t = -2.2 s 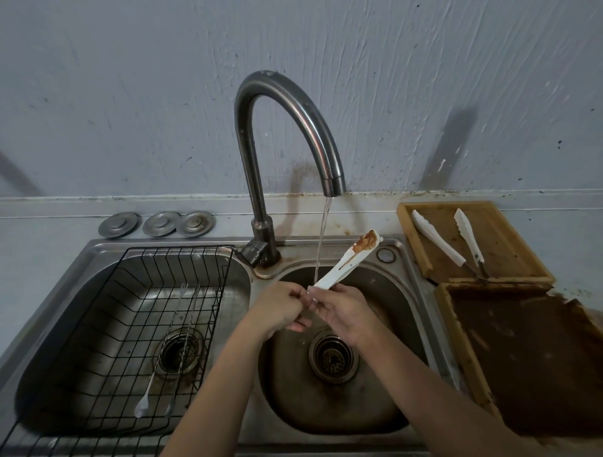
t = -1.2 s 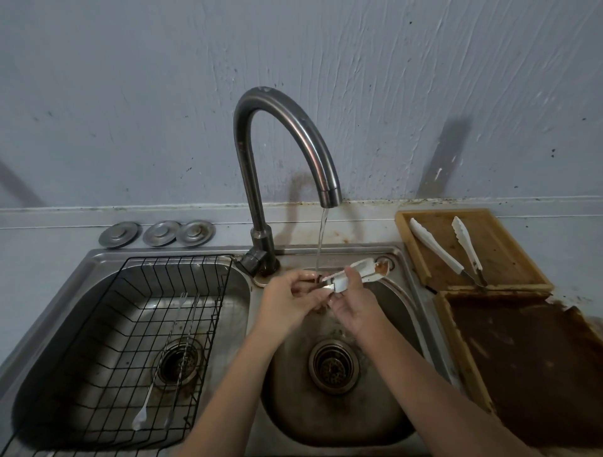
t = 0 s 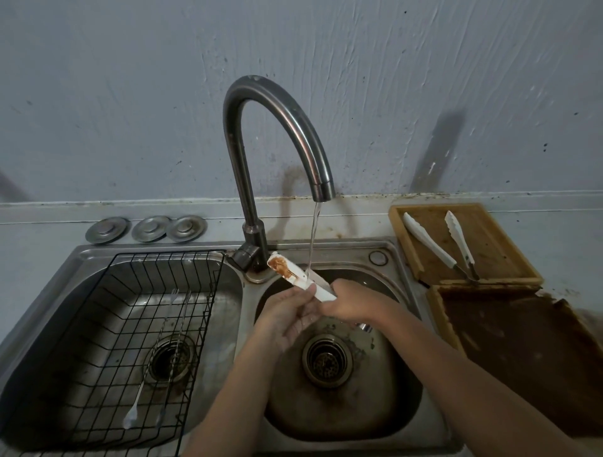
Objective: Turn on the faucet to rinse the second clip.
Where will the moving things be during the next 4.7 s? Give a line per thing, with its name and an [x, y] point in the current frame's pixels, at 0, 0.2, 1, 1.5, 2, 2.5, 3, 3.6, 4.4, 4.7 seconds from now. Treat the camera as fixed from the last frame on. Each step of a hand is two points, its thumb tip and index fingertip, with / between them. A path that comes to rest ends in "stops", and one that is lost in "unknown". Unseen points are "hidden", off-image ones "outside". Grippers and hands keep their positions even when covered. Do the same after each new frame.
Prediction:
white plastic tongs: [318, 290] [323, 294] [334, 306] [342, 317] [350, 318] [357, 324] [362, 297] [365, 292] [367, 304] [349, 295]
left hand: [316, 290]/[322, 292] [312, 286]/[327, 295] [301, 283]/[333, 303] [289, 289]/[336, 312] [294, 292]/[340, 317] [309, 304]/[305, 302] [305, 284]/[302, 283] [306, 298]/[301, 283] [326, 310]/[316, 324] [295, 285]/[307, 280]
right hand: [310, 305]/[322, 302] [330, 314]/[328, 309] [353, 327]/[341, 321] [360, 338]/[350, 326] [372, 343]/[352, 312] [383, 344]/[362, 322] [383, 319]/[371, 283] [364, 313]/[383, 287] [382, 301]/[384, 300] [370, 298]/[366, 294]

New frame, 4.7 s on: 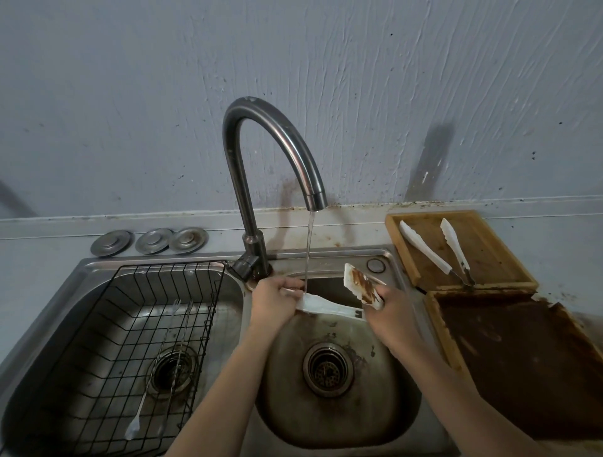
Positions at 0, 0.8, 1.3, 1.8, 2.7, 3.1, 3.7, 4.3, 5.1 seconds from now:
white plastic tongs: [347, 302] [361, 287] [310, 302] [317, 315] [343, 323] [342, 319] [358, 290] [354, 285] [358, 296]
left hand: [294, 293]/[305, 288] [300, 277]/[300, 278] [316, 305]/[320, 302] [304, 302]/[322, 313] [331, 307]/[334, 315] [298, 307]/[302, 299] [305, 288]/[301, 284] [291, 277]/[288, 269] [311, 300]/[304, 301]
right hand: [367, 304]/[364, 300] [351, 301]/[361, 297] [317, 305]/[314, 309] [322, 310]/[334, 320] [350, 316]/[365, 326] [351, 315]/[363, 325] [357, 316]/[368, 316] [363, 292]/[371, 265] [374, 291]/[369, 292]

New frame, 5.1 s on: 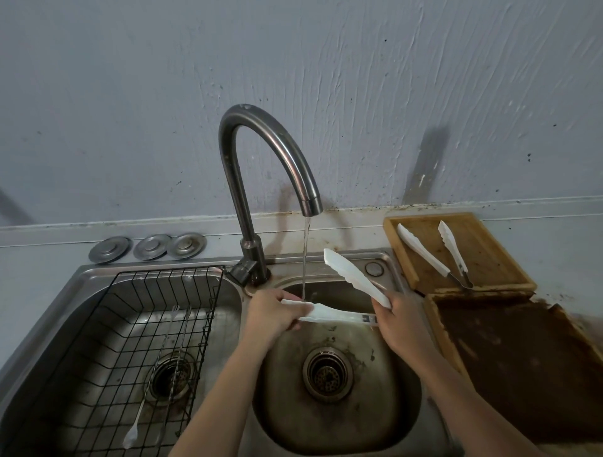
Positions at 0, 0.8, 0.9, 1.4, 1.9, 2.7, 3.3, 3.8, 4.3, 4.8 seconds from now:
white plastic tongs: [356, 300] [335, 294] [331, 297] [325, 315] [326, 325] [302, 293] [290, 314] [308, 296] [339, 354] [364, 312]
metal faucet lever handle: [236, 275] [236, 275] [236, 275] [236, 275] [236, 275] [236, 275] [236, 275] [235, 269] [236, 262] [233, 271]
left hand: [309, 305]/[302, 306] [307, 283]/[296, 270] [302, 280]/[297, 268] [327, 303]/[331, 293] [289, 289]/[296, 292] [302, 307]/[316, 308] [239, 297]/[255, 301] [241, 277]/[233, 273] [239, 267]/[228, 265] [297, 289]/[265, 279]
right hand: [372, 295]/[368, 295] [340, 304]/[344, 293] [342, 296]/[331, 303] [332, 293]/[334, 346] [330, 312]/[330, 335] [296, 258]/[293, 239] [293, 315]/[313, 314] [318, 294]/[315, 327] [340, 345]/[352, 352] [375, 307]/[371, 305]

